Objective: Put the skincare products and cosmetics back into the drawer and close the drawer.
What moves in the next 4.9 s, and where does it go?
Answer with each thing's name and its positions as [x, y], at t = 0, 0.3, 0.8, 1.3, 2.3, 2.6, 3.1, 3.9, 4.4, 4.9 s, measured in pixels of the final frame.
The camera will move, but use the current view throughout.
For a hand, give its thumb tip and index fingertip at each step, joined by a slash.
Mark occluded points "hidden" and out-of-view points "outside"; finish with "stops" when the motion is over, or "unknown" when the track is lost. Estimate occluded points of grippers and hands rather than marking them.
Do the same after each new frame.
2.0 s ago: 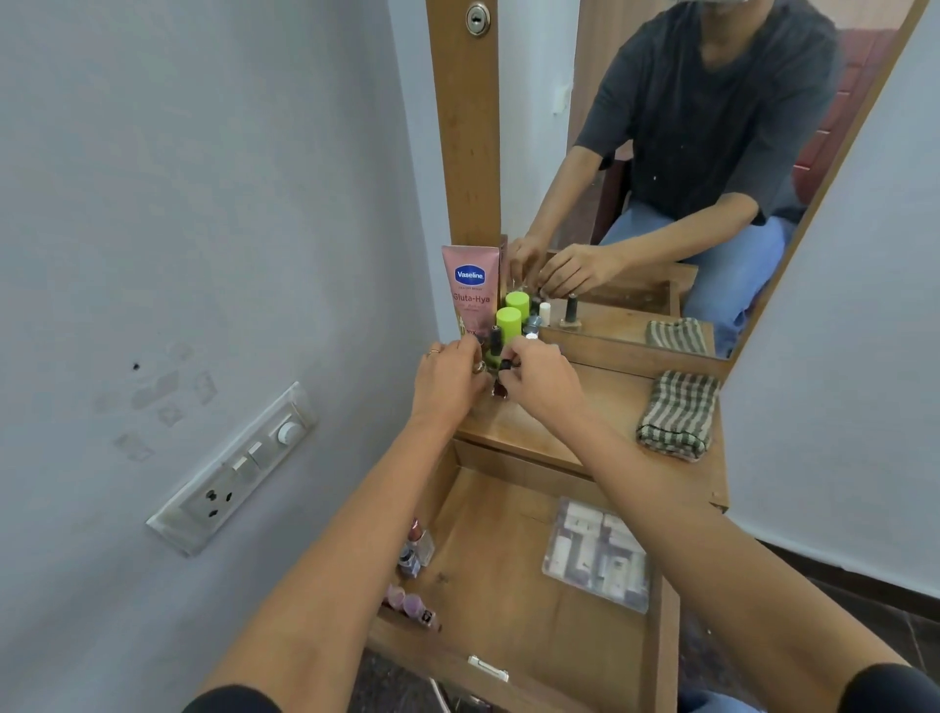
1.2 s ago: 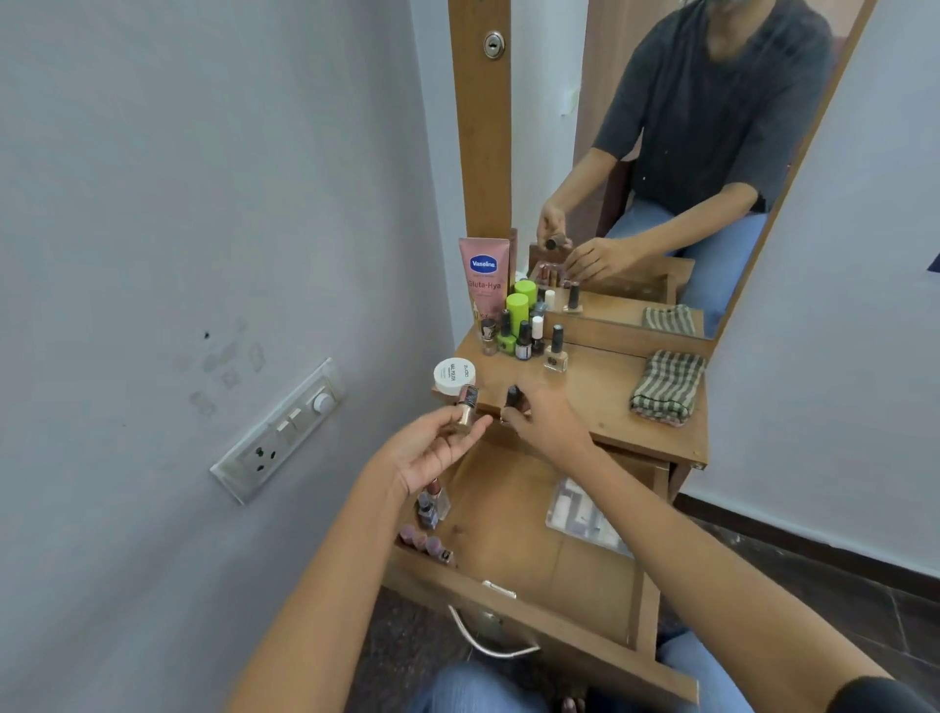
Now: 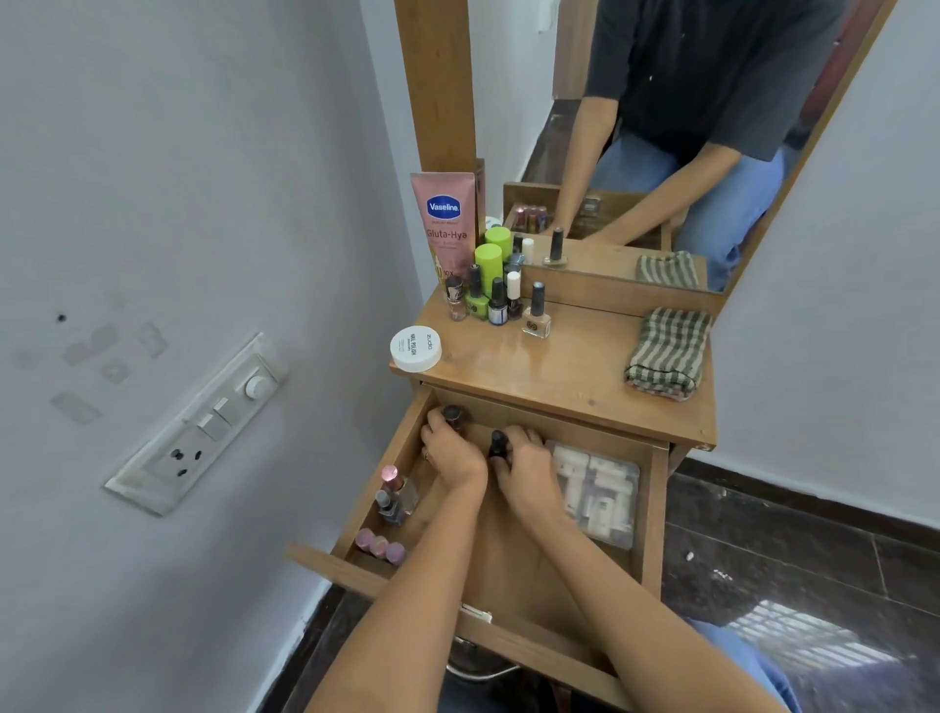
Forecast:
dark nail polish with black cap: [499, 447] [490, 437] [471, 421] [457, 412] stops
glittery pink nail polish: [455, 298] [455, 298] [455, 298] [455, 298] [455, 298] [455, 298] [455, 298] [450, 293] [411, 311] hidden
green nail polish with black cap: [476, 295] [476, 295] [476, 295] [476, 295] [476, 295] [476, 295] [476, 295] [469, 297] [463, 330] [491, 452]
left hand: [450, 436]/[446, 416] [463, 428]/[440, 427] [446, 432]/[441, 420] [444, 429]/[435, 415] [436, 444]/[429, 420] [435, 419]/[432, 392] [448, 317]/[436, 281] [448, 289]/[442, 282] [409, 309]/[409, 291] [453, 441]/[453, 433]
right hand: [499, 458]/[501, 440] [498, 451]/[497, 437] [477, 435]/[482, 428] [464, 422]/[469, 425] [483, 434]/[484, 431] [491, 417]/[493, 412] [510, 300]/[507, 286] [472, 273]/[468, 263] [473, 308]/[470, 297] [500, 435]/[491, 425]

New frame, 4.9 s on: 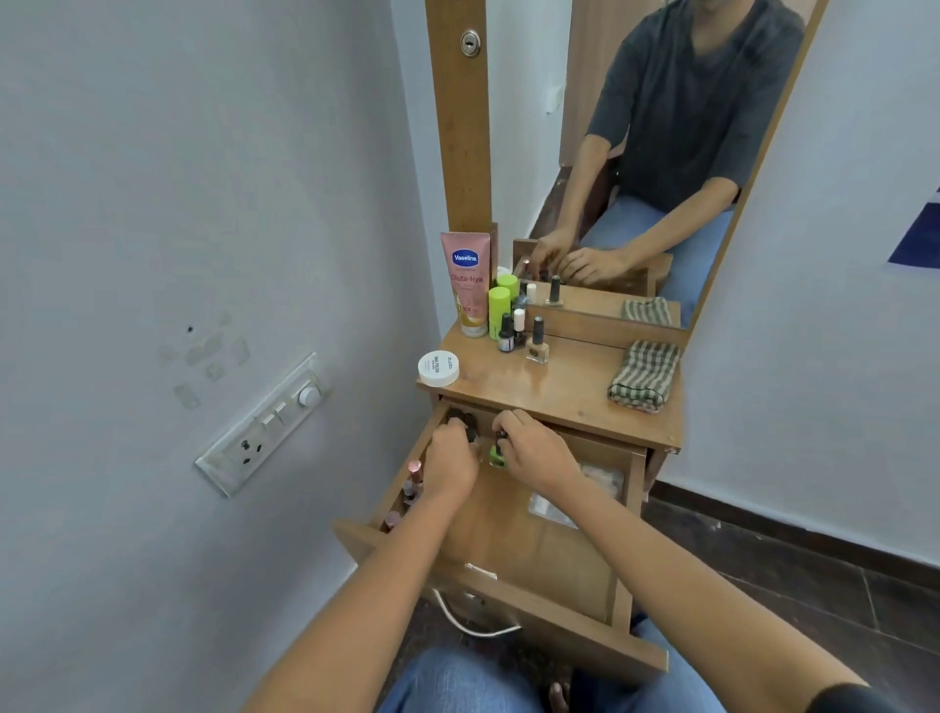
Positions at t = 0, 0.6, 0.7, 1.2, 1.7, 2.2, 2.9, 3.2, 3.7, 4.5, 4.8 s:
green nail polish with black cap: [498, 451] [504, 456] [500, 451] [489, 431] stops
black nail polish with pale label: [505, 335] [505, 335] [505, 335] [505, 335] [505, 335] [505, 335] [505, 335] [505, 335] [506, 334] [476, 348] [459, 377]
dark nail polish with white cap: [519, 328] [519, 328] [519, 328] [519, 328] [519, 328] [519, 328] [519, 328] [519, 328] [518, 328] [499, 350] [497, 361]
left hand: [467, 442]/[467, 437] [451, 444]/[453, 432] [453, 439]/[453, 430] [470, 458]/[454, 456] [460, 455]/[449, 451] [459, 457]/[447, 449] [476, 413]/[470, 407] [497, 349]/[495, 328] [494, 338]/[503, 308] [467, 342]/[466, 334] [444, 376]/[445, 362]
right hand: [506, 437]/[498, 430] [520, 469]/[511, 448] [518, 462]/[509, 442] [499, 442]/[501, 428] [499, 440]/[499, 431] [505, 445]/[498, 435] [517, 396]/[510, 386] [543, 316]/[534, 309] [523, 310]/[514, 306] [502, 334]/[495, 325] [500, 345]/[492, 338]

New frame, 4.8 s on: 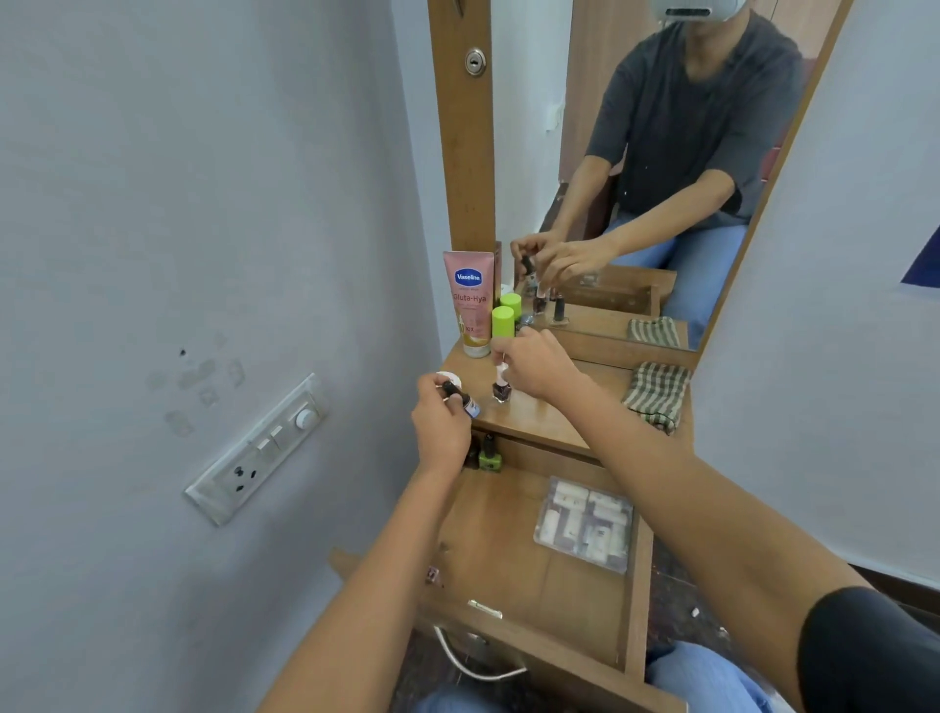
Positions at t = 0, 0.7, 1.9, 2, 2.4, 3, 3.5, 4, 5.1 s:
black nail polish with pale label: [463, 400] [443, 463] [446, 454] [449, 453] [472, 461] [506, 471] [531, 472] [539, 474] [543, 471]
dark nail polish with white cap: [501, 384] [484, 479] [467, 460] stops
left hand: [447, 400]/[448, 385] [427, 463]/[428, 446] [432, 451]/[434, 430] [433, 450]/[437, 429] [455, 456]/[463, 436] [511, 480]/[498, 466] [532, 481]/[528, 466] [538, 482]/[534, 471] [518, 359]/[518, 339]
right hand: [505, 367]/[496, 360] [497, 470]/[483, 461] [474, 468]/[478, 465] [474, 470]/[478, 466] [493, 485]/[483, 463] [513, 496]/[515, 484] [583, 506]/[572, 489] [586, 507]/[574, 488] [536, 376]/[548, 359]

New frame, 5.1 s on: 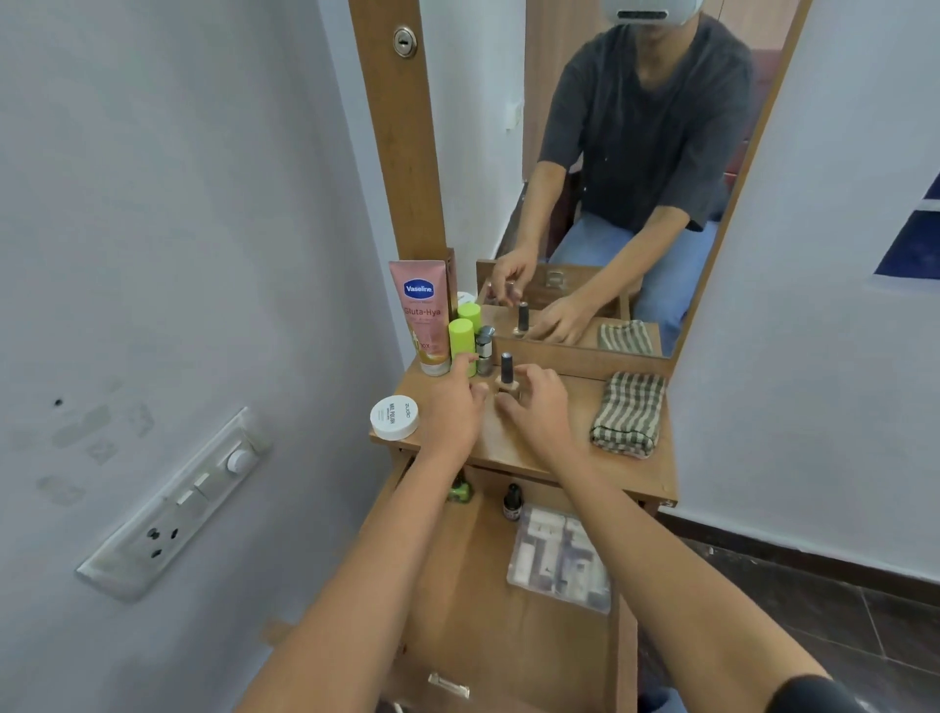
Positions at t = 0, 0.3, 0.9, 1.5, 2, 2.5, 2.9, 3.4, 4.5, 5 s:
grey nail polish with black cap: [485, 356] [491, 344] [472, 368] [449, 396] [433, 528] [439, 506] stops
beige nail polish with black cap: [507, 378] [523, 373] [526, 374] [511, 389] [488, 466] [482, 521] [477, 518] [470, 513] [459, 505] [457, 507]
left hand: [478, 380]/[476, 357] [485, 351]/[484, 326] [491, 367]/[481, 344] [457, 395]/[447, 385] [426, 525]/[419, 499] [439, 510]/[435, 485] [443, 504]/[439, 481] [444, 521]/[434, 520] [432, 514]/[439, 515] [427, 515]/[433, 509]
right hand: [500, 395]/[513, 374] [521, 386]/[527, 382] [524, 385]/[528, 378] [509, 402]/[519, 404] [484, 479]/[487, 467] [481, 533]/[486, 524] [487, 532]/[483, 517] [469, 529]/[480, 512] [460, 524]/[465, 511] [467, 518]/[475, 507]

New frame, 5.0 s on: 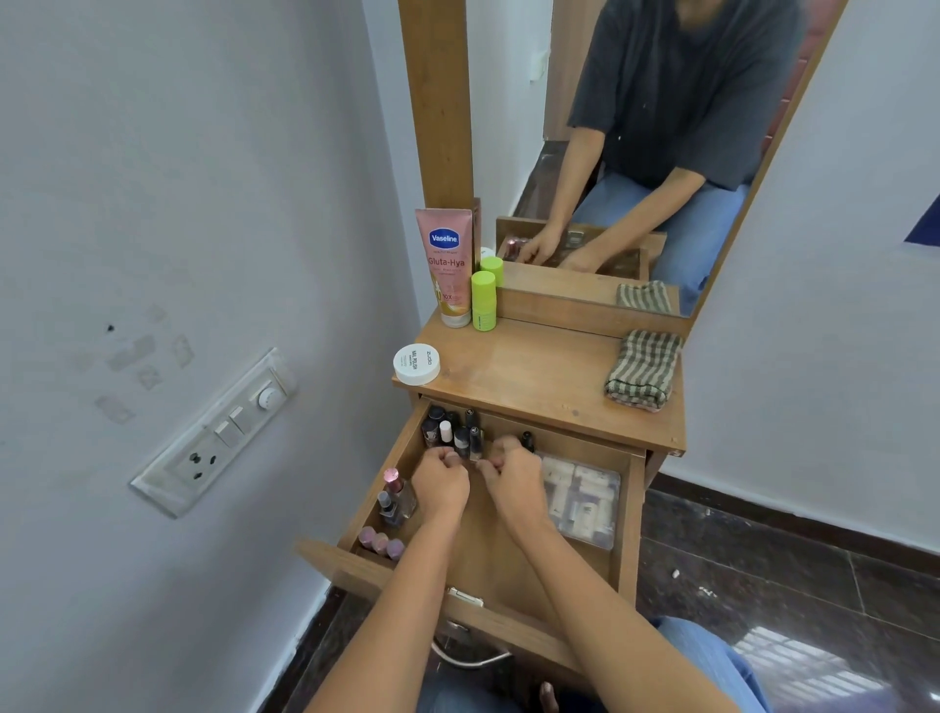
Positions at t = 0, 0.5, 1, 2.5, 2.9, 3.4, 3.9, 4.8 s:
round white jar: [416, 363] [416, 363] [419, 361] [451, 482] [458, 491] [466, 491] stops
lime green cylindrical bottle: [483, 300] [483, 300] [483, 300] [506, 430] [489, 432] [491, 444] stops
left hand: [446, 455]/[451, 450] [435, 380]/[436, 375] [447, 369]/[401, 345] [476, 500]/[435, 458] [485, 511]/[451, 465] [490, 511]/[453, 472] [486, 507]/[449, 462] [473, 502]/[453, 468]
right hand: [483, 460]/[491, 450] [504, 346]/[500, 323] [479, 312]/[488, 270] [531, 423]/[494, 405] [520, 454]/[483, 427] [506, 446]/[492, 442] [508, 445]/[501, 426] [467, 504]/[467, 477]

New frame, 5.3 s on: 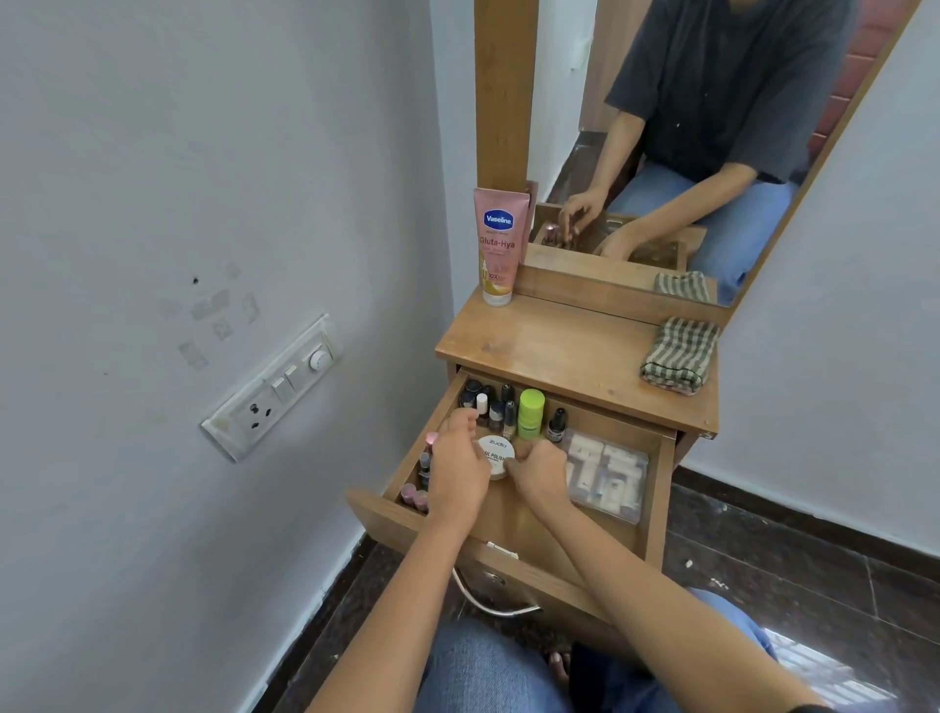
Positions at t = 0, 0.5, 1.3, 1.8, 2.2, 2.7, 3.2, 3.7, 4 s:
round white jar: [495, 454] [467, 441] stops
pink Vaseline lotion tube: [499, 244] [499, 244] [499, 244] [507, 242] [510, 310] [534, 479] [556, 532] [555, 548] [555, 552]
left hand: [468, 437]/[473, 408] [431, 426]/[440, 392] [461, 376]/[466, 355] [460, 382]/[466, 358] [452, 393]/[447, 373] [484, 452]/[478, 430] [498, 487]/[497, 467] [506, 497]/[494, 498] [497, 513]/[490, 519]
right hand: [514, 465]/[513, 468] [489, 453]/[487, 446] [499, 255]/[525, 243] [501, 254]/[516, 253] [514, 322]/[513, 312] [543, 486]/[541, 473] [565, 531]/[558, 511] [579, 533]/[537, 511] [582, 527]/[541, 519]

